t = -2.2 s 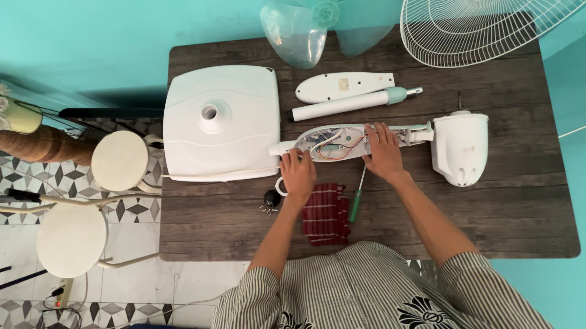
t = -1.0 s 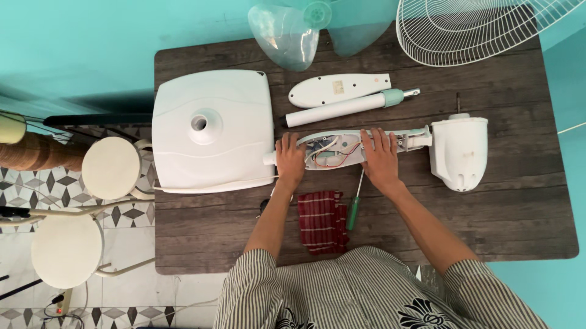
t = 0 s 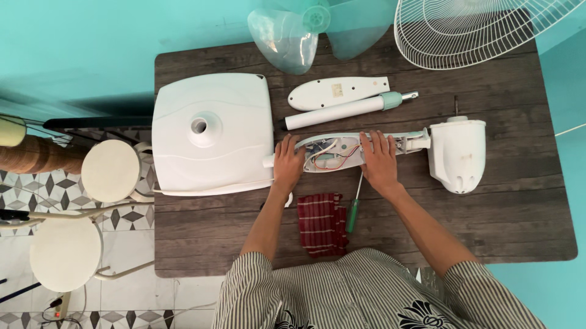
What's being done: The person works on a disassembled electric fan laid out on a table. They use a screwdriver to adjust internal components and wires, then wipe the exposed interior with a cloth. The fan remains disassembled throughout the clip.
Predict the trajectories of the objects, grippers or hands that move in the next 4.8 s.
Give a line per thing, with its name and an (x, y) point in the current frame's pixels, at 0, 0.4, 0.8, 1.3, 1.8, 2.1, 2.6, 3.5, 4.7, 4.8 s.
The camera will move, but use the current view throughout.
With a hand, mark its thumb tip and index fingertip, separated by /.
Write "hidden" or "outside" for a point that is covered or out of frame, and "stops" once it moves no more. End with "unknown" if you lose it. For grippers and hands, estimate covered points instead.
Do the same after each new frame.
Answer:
left hand: (302, 154)/(302, 149) (305, 159)/(304, 153) (307, 172)/(305, 167) (293, 202)/(289, 198) (265, 226)/(263, 225) (258, 234)/(256, 232) (260, 235)/(259, 233) (268, 224)/(266, 219) (328, 167)/(327, 160) (329, 164)/(331, 155)
right hand: (364, 164)/(363, 134) (362, 166)/(363, 134) (360, 172)/(364, 135) (341, 197)/(349, 172) (328, 219)/(332, 196) (321, 224)/(324, 201) (319, 226)/(323, 204) (324, 223)/(327, 201) (368, 181)/(373, 154) (369, 176)/(374, 147)

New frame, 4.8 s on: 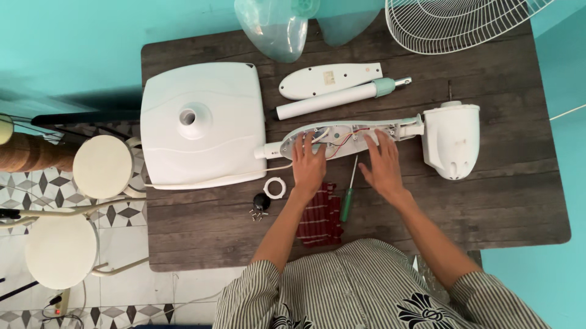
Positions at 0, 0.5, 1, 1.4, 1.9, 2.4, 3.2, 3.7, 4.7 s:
green-handled screwdriver: (350, 190) (350, 190) (350, 190) (350, 190) (350, 190) (350, 190) (351, 185) (347, 191) (317, 161)
left hand: (321, 154)/(323, 146) (323, 144)/(325, 135) (321, 143)/(325, 136) (322, 141)/(324, 138) (323, 139)/(323, 136) (332, 151)/(329, 142) (354, 206)/(345, 185) (347, 208)/(342, 190) (322, 179)/(316, 157)
right hand: (362, 165)/(366, 135) (362, 161)/(364, 122) (370, 151)/(363, 122) stops

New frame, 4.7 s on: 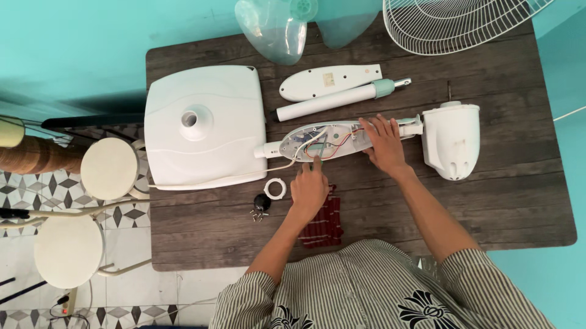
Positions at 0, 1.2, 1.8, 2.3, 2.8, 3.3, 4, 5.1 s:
green-handled screwdriver: (317, 159) (314, 157) (316, 156) (317, 155) (324, 147) hidden hidden (325, 149)
left hand: (322, 177)/(316, 156) (322, 174)/(318, 151) (316, 177)/(318, 151) (317, 172)/(320, 150) (320, 164)/(319, 148) (326, 158)/(317, 142) (326, 151)/(319, 142) (333, 151)/(317, 139)

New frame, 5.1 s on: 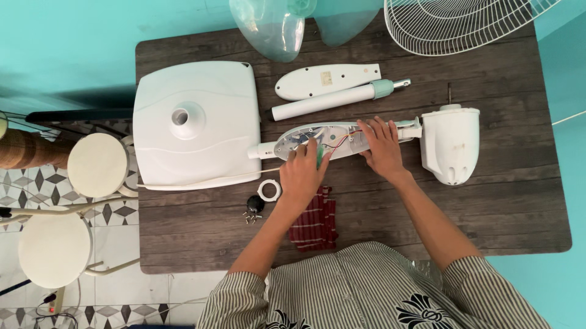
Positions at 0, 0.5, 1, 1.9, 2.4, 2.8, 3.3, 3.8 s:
left hand: (328, 154)/(311, 142) (322, 165)/(312, 148) (325, 158)/(311, 144) (322, 161)/(308, 157) (324, 156)/(309, 145) (315, 167)/(309, 153) (322, 162)/(305, 163) (319, 159)/(306, 147)

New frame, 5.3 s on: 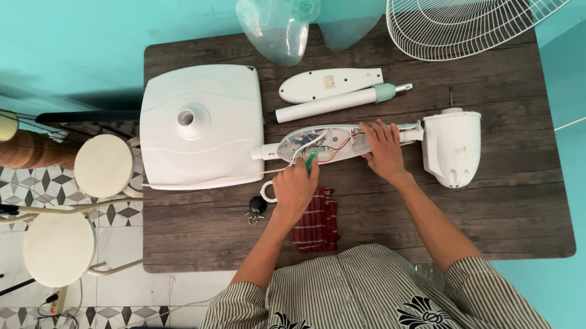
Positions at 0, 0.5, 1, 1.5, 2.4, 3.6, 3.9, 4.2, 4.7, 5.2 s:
green-handled screwdriver: (312, 158) (323, 168) (353, 195) (361, 200) stops
left hand: (315, 159)/(303, 169) (309, 175)/(304, 174) (336, 203)/(334, 192) (337, 211)/(340, 200) (342, 216)/(342, 201) (322, 147)/(323, 137) (320, 145)/(322, 136) (320, 143)/(322, 137) (324, 139)/(323, 137) (326, 143)/(325, 140)

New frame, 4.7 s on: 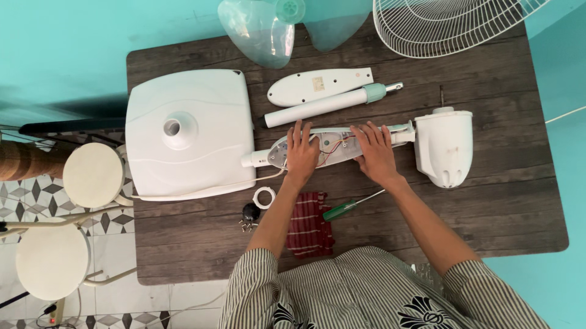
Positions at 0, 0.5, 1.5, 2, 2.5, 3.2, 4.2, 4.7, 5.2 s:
left hand: (316, 144)/(314, 142) (318, 149)/(317, 145) (312, 185)/(310, 180) (287, 210)/(285, 206) (263, 228)/(260, 225) (256, 240)/(256, 238) (267, 228)/(262, 220) (291, 212)/(286, 203) (295, 197)/(290, 188)
right hand: (359, 157)/(353, 128) (359, 157)/(353, 128) (344, 191)/(349, 163) (339, 208)/(342, 183) (324, 218)/(327, 195) (317, 227)/(319, 204) (325, 224)/(327, 202) (337, 219)/(341, 196) (340, 208)/(343, 187)

